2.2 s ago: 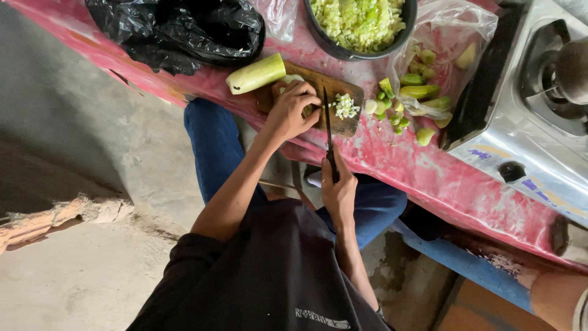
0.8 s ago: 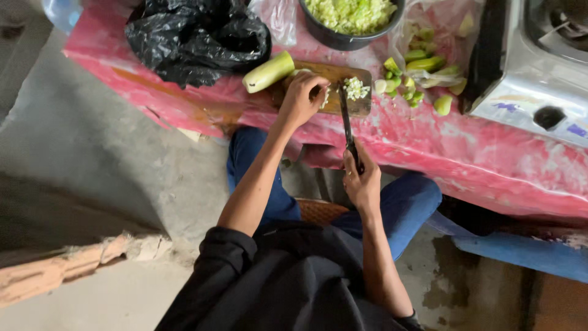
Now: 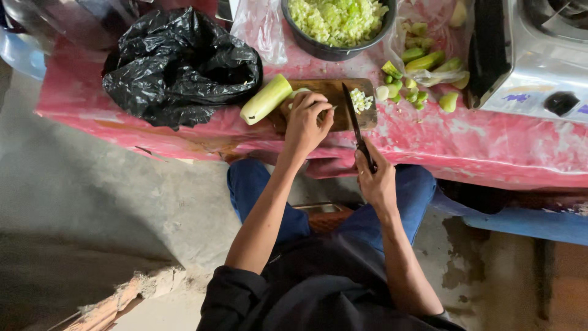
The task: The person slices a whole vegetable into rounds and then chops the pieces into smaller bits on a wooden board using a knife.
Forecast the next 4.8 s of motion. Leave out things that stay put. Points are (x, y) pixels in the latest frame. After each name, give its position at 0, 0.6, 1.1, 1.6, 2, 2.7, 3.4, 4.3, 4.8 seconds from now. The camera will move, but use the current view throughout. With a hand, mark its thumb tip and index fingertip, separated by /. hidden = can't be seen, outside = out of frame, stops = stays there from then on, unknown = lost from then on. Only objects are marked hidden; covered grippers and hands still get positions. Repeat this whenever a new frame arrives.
black-handled kitchen knife: (356, 129) (354, 135) (351, 124) (354, 126) (356, 125) (352, 132) (345, 115) stops
right hand: (357, 152)/(364, 137) (357, 162)/(363, 145) (354, 148)/(359, 131) (355, 153)/(361, 136) (358, 154)/(365, 135) (356, 157)/(361, 139) (348, 141)/(354, 124) stops

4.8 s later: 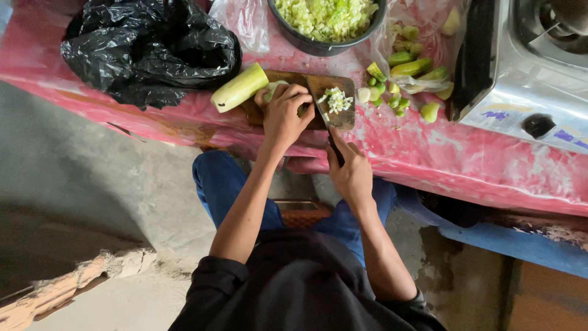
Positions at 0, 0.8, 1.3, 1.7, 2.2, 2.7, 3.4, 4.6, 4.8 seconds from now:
black-handled kitchen knife: (326, 122) (332, 110) (326, 118) (338, 114) (335, 127) (341, 126) (338, 127) (335, 126) (332, 124)
right hand: (328, 149)/(333, 127) (335, 136)/(339, 119) (329, 142)/(333, 123) (340, 141)/(345, 124) (340, 150)/(343, 135) (344, 150)/(346, 132) (340, 153)/(345, 136) (339, 151)/(344, 135) (335, 149)/(341, 130)

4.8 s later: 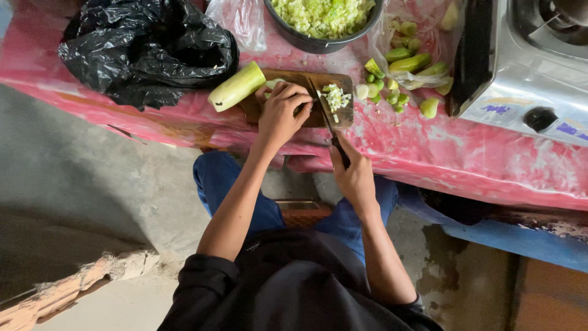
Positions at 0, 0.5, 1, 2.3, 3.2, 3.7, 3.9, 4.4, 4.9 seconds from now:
thin pale vegetable strips: (314, 100) (314, 102) (313, 103) (312, 104) (312, 105) (314, 103) (312, 102) (303, 106) (302, 110)
left hand: (311, 104)/(309, 103) (310, 106)/(305, 105) (308, 108)/(307, 106) (308, 108)/(306, 104) (310, 109)/(307, 106) (310, 110)/(308, 108) (309, 108)/(307, 107) (300, 101)/(302, 93) (304, 109)/(306, 102)

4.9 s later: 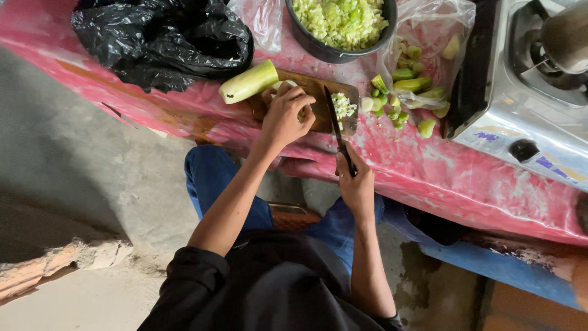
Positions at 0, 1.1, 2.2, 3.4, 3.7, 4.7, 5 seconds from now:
thin pale vegetable strips: (306, 110) (317, 102) (322, 106) stops

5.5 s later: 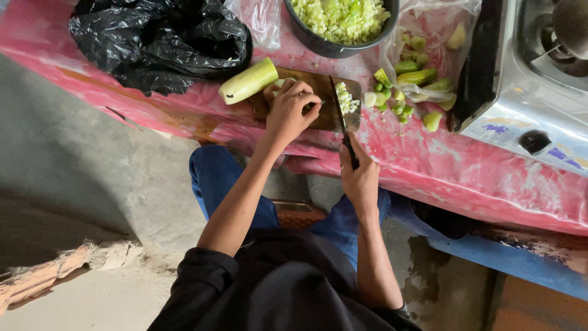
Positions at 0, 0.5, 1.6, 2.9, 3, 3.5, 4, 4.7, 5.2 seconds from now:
right hand: (342, 145)/(351, 131) (342, 147)/(348, 133) (341, 151)/(343, 135) (337, 153)/(343, 138) (336, 154)/(344, 139) (333, 150)/(342, 135) (334, 152)/(341, 136) (335, 146)/(342, 132) (334, 154)/(340, 138)

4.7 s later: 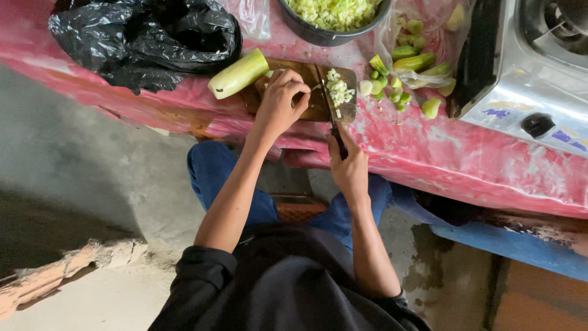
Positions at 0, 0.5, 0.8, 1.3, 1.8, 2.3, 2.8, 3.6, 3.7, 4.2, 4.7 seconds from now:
black-handled kitchen knife: (332, 113) (328, 121) (327, 121) (328, 115) (319, 112) (322, 119) (318, 117) (327, 118) (331, 118) (342, 117) (327, 130)
thin pale vegetable strips: (315, 88) (312, 87) (312, 90) (311, 93) (307, 91) (307, 92) (305, 90) (290, 100) (290, 100) (299, 102) (303, 93)
left hand: (307, 95)/(305, 92) (308, 93)/(306, 86) (308, 94)/(308, 89) (307, 97)/(305, 92) (304, 95)/(304, 91) (303, 98)/(298, 94) (302, 98)/(300, 94) (302, 90)/(304, 80) (303, 93)/(306, 82) (298, 102)/(294, 99) (300, 98)/(297, 92)
right hand: (331, 138)/(338, 122) (330, 145)/(336, 129) (329, 144)/(337, 130) (330, 140)/(336, 127) (320, 135)/(326, 118) (326, 145)/(330, 130) (319, 143)/(325, 124) (330, 142)/(335, 128) (333, 141)/(339, 127) (344, 140)/(346, 125) (331, 156)/(333, 141)

